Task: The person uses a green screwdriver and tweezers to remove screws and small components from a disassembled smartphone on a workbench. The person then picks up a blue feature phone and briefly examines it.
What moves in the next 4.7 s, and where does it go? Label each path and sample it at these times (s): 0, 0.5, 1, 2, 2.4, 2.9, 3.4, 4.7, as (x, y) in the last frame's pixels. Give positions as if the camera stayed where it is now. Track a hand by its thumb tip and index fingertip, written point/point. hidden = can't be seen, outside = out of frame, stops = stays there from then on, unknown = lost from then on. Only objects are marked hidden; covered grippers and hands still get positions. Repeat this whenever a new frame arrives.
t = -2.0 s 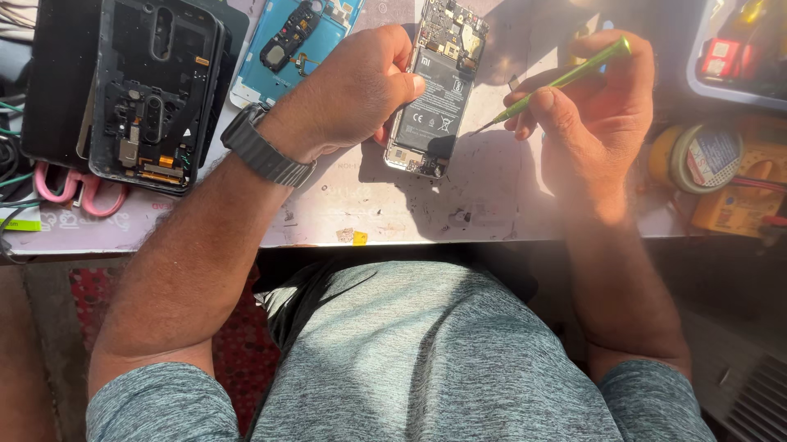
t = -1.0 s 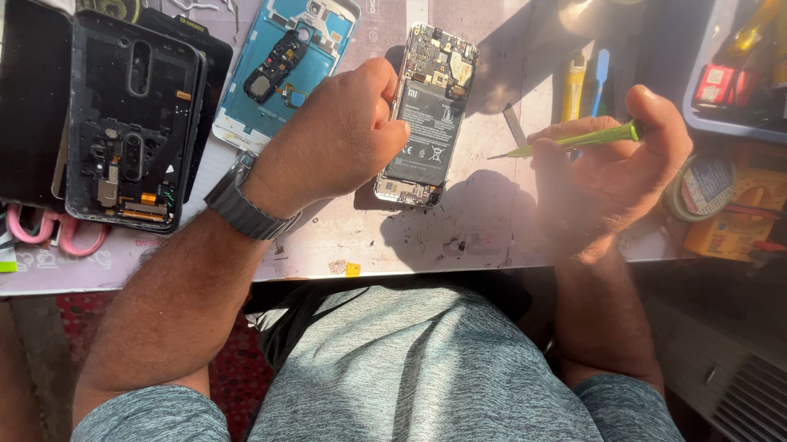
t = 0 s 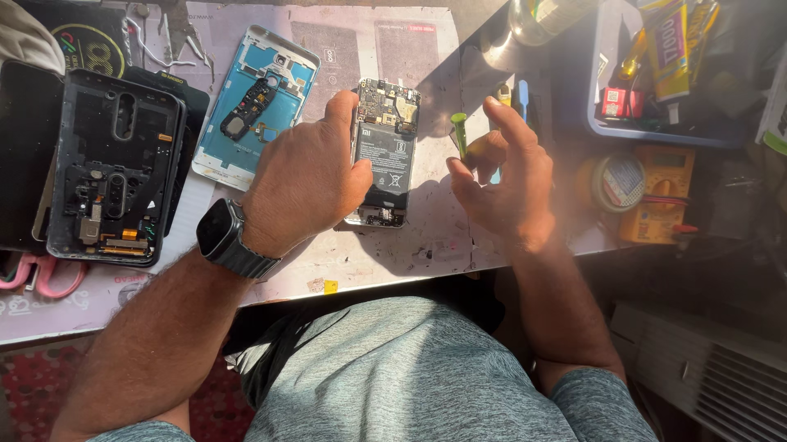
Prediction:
thin yellow-green screwdriver: (462, 142) (428, 184) (430, 185) (454, 194) stops
metal tweezers: hidden hidden hidden hidden (537, 143) (537, 143) (538, 131) (526, 181)
left hand: (358, 167)/(340, 100) (357, 163)/(341, 104) (361, 167)/(341, 105) (364, 163)/(341, 100) (365, 163)/(343, 98) (370, 166)/(344, 100) (375, 165)/(349, 103) (368, 160)/(343, 104)
right hand: (454, 157)/(496, 100) (432, 181)/(435, 152) (436, 179)/(436, 154) (524, 159)/(542, 137) (557, 179)/(574, 156) (557, 156)/(571, 131) (546, 152)/(551, 126) (520, 201)/(512, 188)

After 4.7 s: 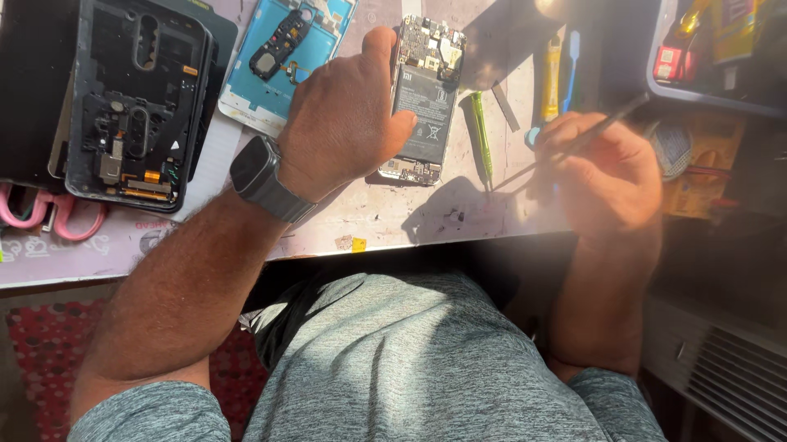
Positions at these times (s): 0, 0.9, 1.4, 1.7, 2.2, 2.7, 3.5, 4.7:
opened smartphone with exposed battery: (423, 101) (421, 115) (423, 109) (426, 106) (427, 108) (428, 107) (427, 106) (413, 137)
metal tweezers: (573, 144) (582, 132) (566, 146) (507, 209) (483, 226) (485, 231) (465, 229) (468, 243)
left hand: (403, 113)/(382, 50) (409, 130)/(383, 50) (409, 128)/(388, 37) (393, 147)/(410, 101) (385, 146)/(404, 100) (390, 147)/(409, 93) (385, 143)/(410, 89) (376, 168)/(403, 123)
right hand: (564, 164)/(558, 149) (569, 139)/(575, 120) (574, 155)/(566, 133) (490, 203)/(497, 197) (472, 217)/(477, 206) (479, 225)/(476, 216) (453, 237)/(450, 232) (459, 241)/(459, 226)

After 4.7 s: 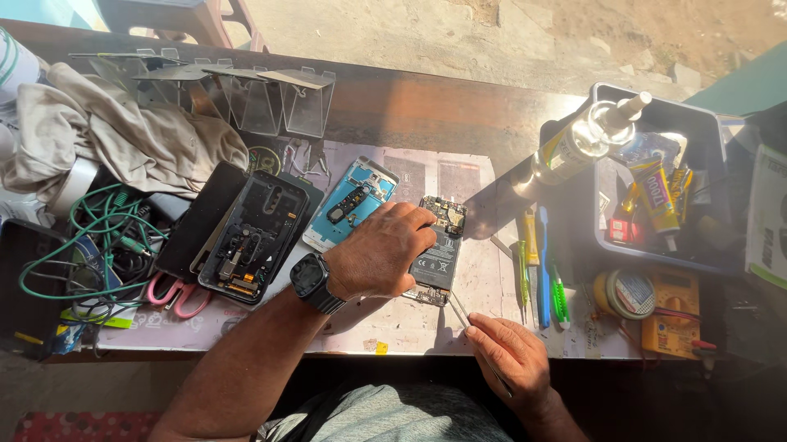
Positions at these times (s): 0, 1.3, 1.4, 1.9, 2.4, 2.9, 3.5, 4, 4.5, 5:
opened smartphone with exposed battery: (435, 252) (443, 228) stops
metal tweezers: (480, 343) (475, 321) (475, 320) (475, 321) (482, 323) (482, 324) (473, 316) (464, 314) stops
left hand: (406, 273)/(428, 241) (418, 253)/(433, 218) (417, 254)/(432, 217) (417, 255)/(433, 218) (420, 256)/(434, 217) (409, 247)/(427, 219) (408, 249)/(425, 220) (406, 248)/(424, 219) (410, 251)/(420, 224) (408, 247)/(422, 228)
right hand: (472, 340)/(471, 326) (468, 320)/(465, 307) (467, 319)/(465, 307) (466, 319)/(464, 307) (473, 314)/(472, 308) (471, 311)/(471, 305) (463, 308)/(461, 296) (453, 306)/(450, 299) (454, 308)/(448, 300) (446, 307)/(449, 304)

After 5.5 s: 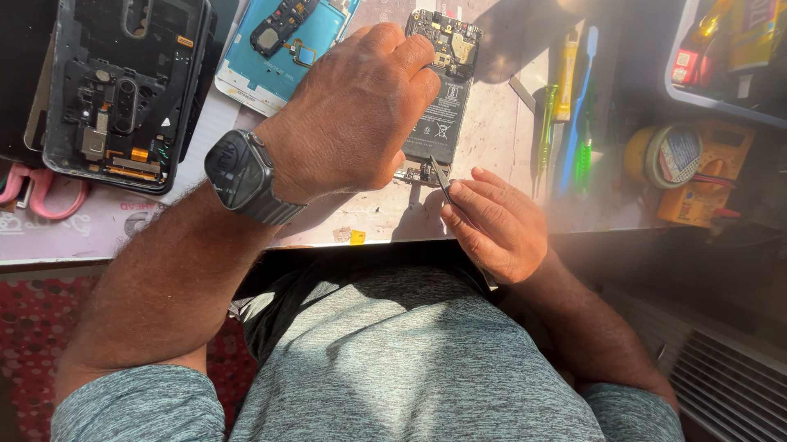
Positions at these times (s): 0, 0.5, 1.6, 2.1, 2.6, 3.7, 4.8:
metal tweezers: (461, 220) (474, 213) (477, 225) (469, 229) (463, 226) (455, 231) (501, 222)
right hand: (439, 211)/(449, 208) (442, 214)/(447, 207) (440, 201)/(466, 213) (442, 198)/(459, 215) (443, 191)/(470, 221) (441, 189)/(444, 192) (476, 206)/(484, 201)

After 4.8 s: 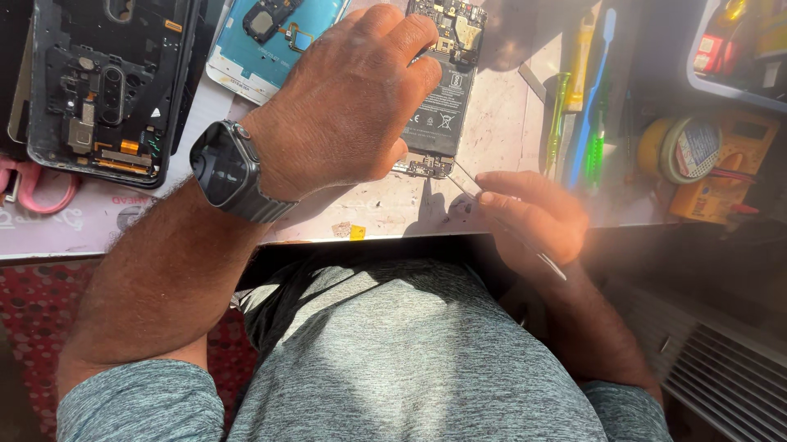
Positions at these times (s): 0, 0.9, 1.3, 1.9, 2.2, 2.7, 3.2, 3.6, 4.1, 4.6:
opened smartphone with exposed battery: (439, 90) (435, 86) (429, 90) (423, 95) (424, 93) (444, 99) (460, 93) (443, 107) (440, 92) (444, 98)
metal tweezers: (507, 221) (540, 154) (512, 136) (536, 178) (502, 225) (560, 173) (511, 131) stops
left hand: (400, 126)/(416, 73) (411, 66)/(386, 12) (398, 95)/(380, 13) (402, 131)/(401, 97) (399, 142)/(405, 124) (427, 145)/(428, 121) (441, 137)/(425, 108) (481, 129)/(414, 34) (452, 125)/(421, 26) (454, 102)/(414, 68)
right hand: (482, 200)/(490, 195) (532, 169)/(499, 167) (493, 159)/(467, 114) (513, 168)/(508, 148) (466, 206)/(473, 194) (507, 168)/(522, 138) (620, 111)/(642, 101) (637, 130)/(654, 118) (626, 193)/(643, 177) (501, 201)/(511, 183)

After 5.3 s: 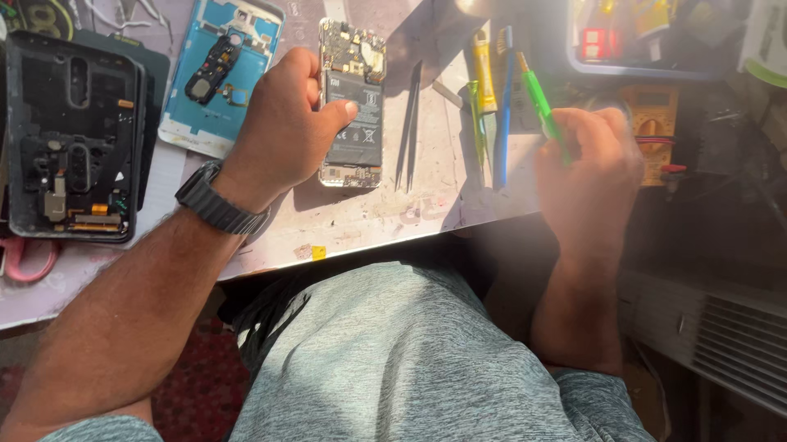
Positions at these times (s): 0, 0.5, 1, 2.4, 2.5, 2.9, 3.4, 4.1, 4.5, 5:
opened smartphone with exposed battery: (352, 106) (352, 100) (326, 69) (358, 85) (360, 84) (356, 79) (348, 68) stops
metal tweezers: (409, 126) (409, 126) (431, 95) (453, 108) stops
bright green-handled blade tool: (542, 108) (487, 136) (459, 87) (512, 199) (480, 216) (448, 221) (488, 184) (457, 203) (482, 187) (481, 185)
left hand: (351, 109)/(330, 88) (341, 93)/(344, 71) (324, 75)/(334, 43) (352, 101)/(341, 67) (354, 100)/(340, 66) (345, 99)/(338, 66) (347, 98)/(329, 63) (350, 97)/(330, 69) (347, 92)/(333, 56) (348, 96)/(334, 60)
right hand: (548, 146)/(554, 119) (486, 163)/(468, 149) (441, 122)/(464, 84) (487, 199)/(476, 156) (450, 213)/(449, 170) (408, 203)/(405, 184) (454, 185)/(449, 162) (420, 196)/(420, 172) (448, 178)/(451, 158) (447, 177)/(449, 157)

